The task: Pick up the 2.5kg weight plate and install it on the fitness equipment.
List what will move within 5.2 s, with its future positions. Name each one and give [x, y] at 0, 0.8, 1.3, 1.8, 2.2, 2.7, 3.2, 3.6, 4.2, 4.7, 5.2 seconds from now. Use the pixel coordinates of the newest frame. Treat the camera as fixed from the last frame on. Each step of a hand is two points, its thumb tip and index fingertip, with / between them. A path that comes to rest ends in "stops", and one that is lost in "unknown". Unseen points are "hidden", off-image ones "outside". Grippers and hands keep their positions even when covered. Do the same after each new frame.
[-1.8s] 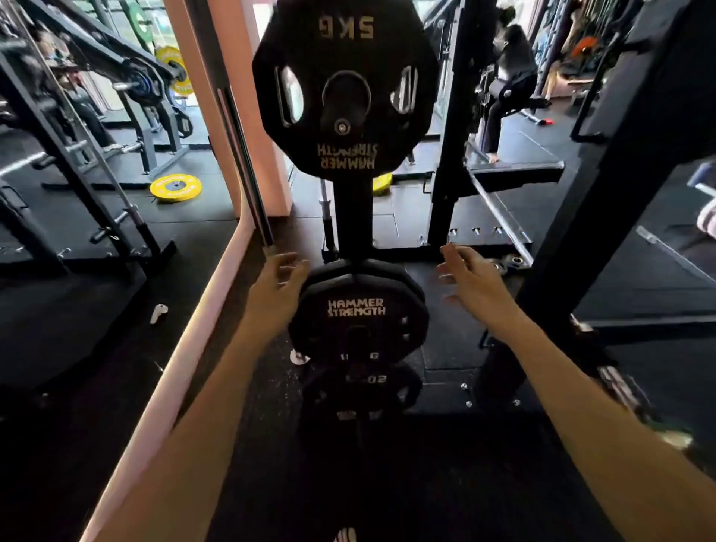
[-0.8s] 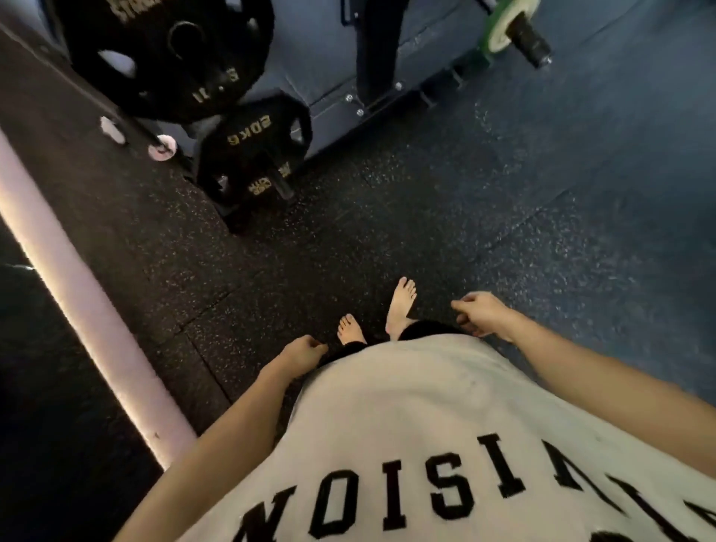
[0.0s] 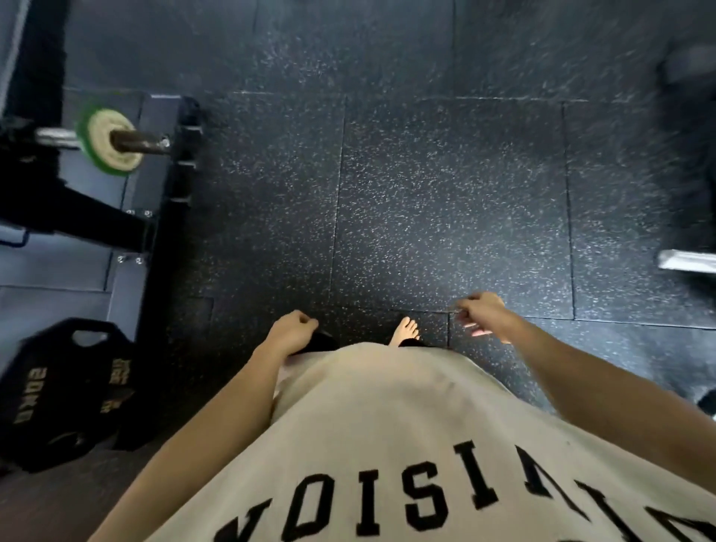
left hand: [314, 320]/[311, 322] [340, 91]/[336, 106] outside outside outside outside outside outside outside outside [12, 75]/[24, 85]
right hand: [457, 303]/[455, 310] [490, 89]/[488, 91] outside outside outside outside outside outside outside outside outside

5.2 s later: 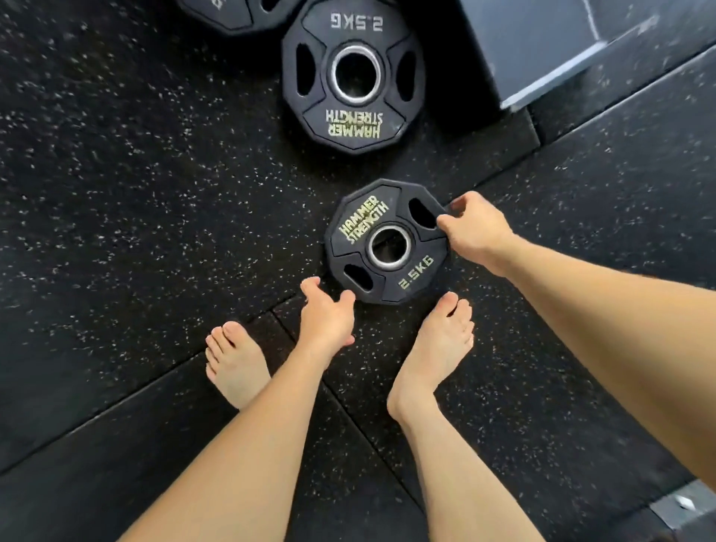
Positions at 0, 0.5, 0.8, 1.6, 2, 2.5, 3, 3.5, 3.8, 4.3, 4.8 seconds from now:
black 2.5kg weight plate: [388, 244] [385, 248] [367, 281] hidden hidden hidden hidden hidden hidden hidden hidden
left hand: [345, 290]/[319, 278] [348, 281]/[326, 273] [316, 316]/[282, 300] unknown
right hand: [441, 216]/[453, 208] [426, 214]/[437, 209] [436, 241]/[447, 229] unknown

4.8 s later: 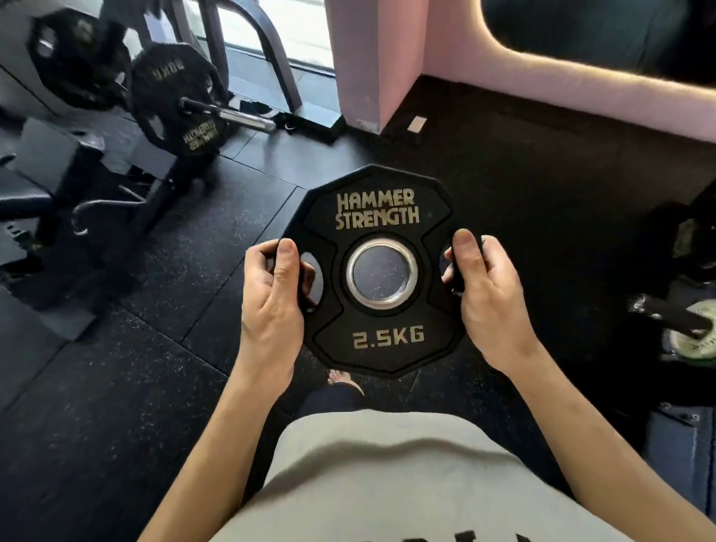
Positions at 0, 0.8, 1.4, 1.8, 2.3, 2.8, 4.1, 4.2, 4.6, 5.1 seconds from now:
black 2.5kg weight plate: [380, 272] outside outside outside outside outside hidden hidden hidden hidden
left hand: [286, 244]/[299, 255] outside outside outside outside outside unknown
right hand: [463, 234]/[445, 258] outside outside outside outside outside unknown

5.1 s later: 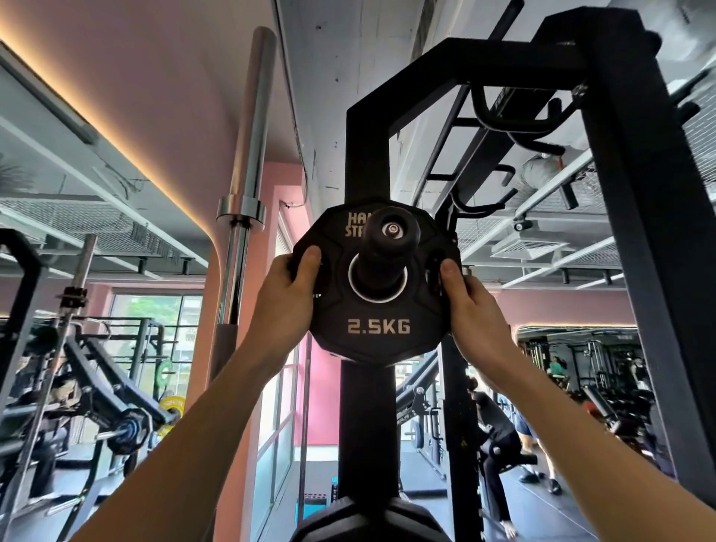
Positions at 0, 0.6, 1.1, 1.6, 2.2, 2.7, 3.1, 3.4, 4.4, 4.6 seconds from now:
left hand: [314, 248]/[314, 256] [329, 452]/[321, 443] unknown
right hand: [449, 260]/[434, 280] [500, 425]/[496, 455] unknown

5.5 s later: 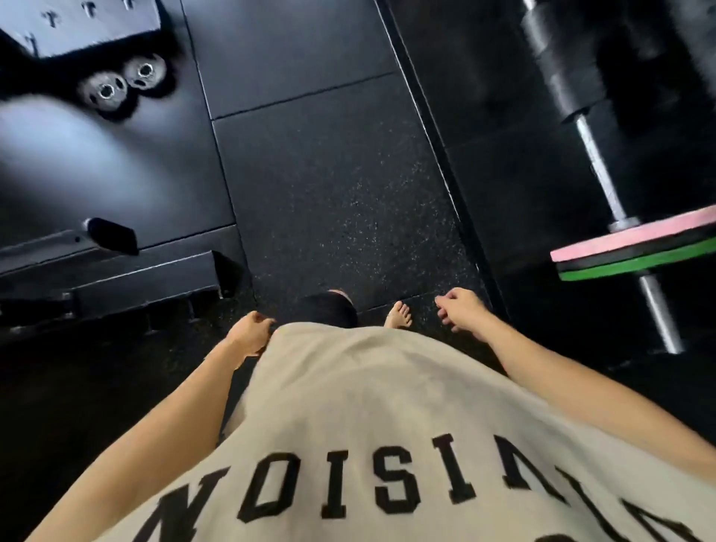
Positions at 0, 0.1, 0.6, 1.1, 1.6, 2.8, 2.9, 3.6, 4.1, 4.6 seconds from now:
black 2.5kg weight plate: [145, 72] [145, 72] [145, 72] [145, 72] [145, 72] [145, 72] [147, 72] [106, 38] outside outside
left hand: [273, 320]/[271, 326] [274, 301]/[272, 309] [201, 143]/[207, 157] [136, 46]/[145, 57] [52, 6]/[65, 20] [136, 83]/[140, 95] [139, 85]/[140, 97] [95, 54]/[94, 63] outside outside
right hand: [438, 297]/[439, 306] [429, 259]/[433, 267] [336, 78]/[341, 85] outside outside [151, 54]/[164, 54] [152, 57]/[163, 54] [112, 20]/[121, 21] outside outside

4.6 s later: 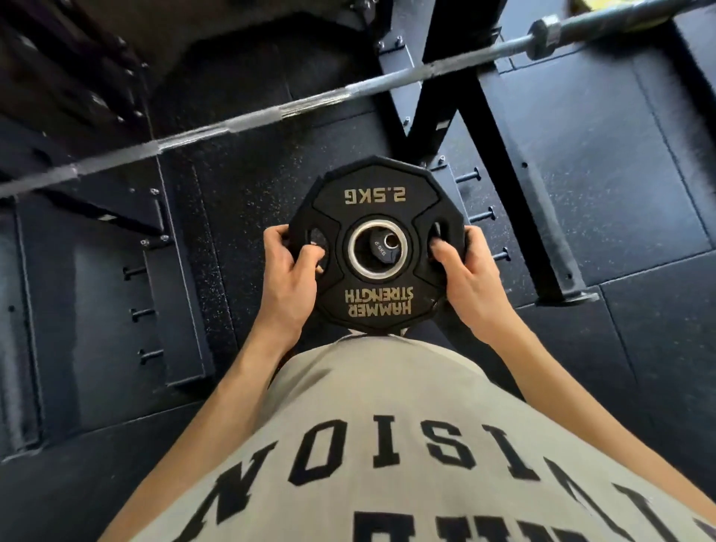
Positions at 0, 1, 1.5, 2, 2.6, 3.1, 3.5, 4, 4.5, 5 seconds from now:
black 2.5kg weight plate: [377, 247] outside outside outside outside outside outside outside outside outside
left hand: [315, 247]/[304, 233] outside outside outside outside outside outside outside outside outside
right hand: [436, 239]/[440, 239] outside outside outside outside outside outside outside outside outside

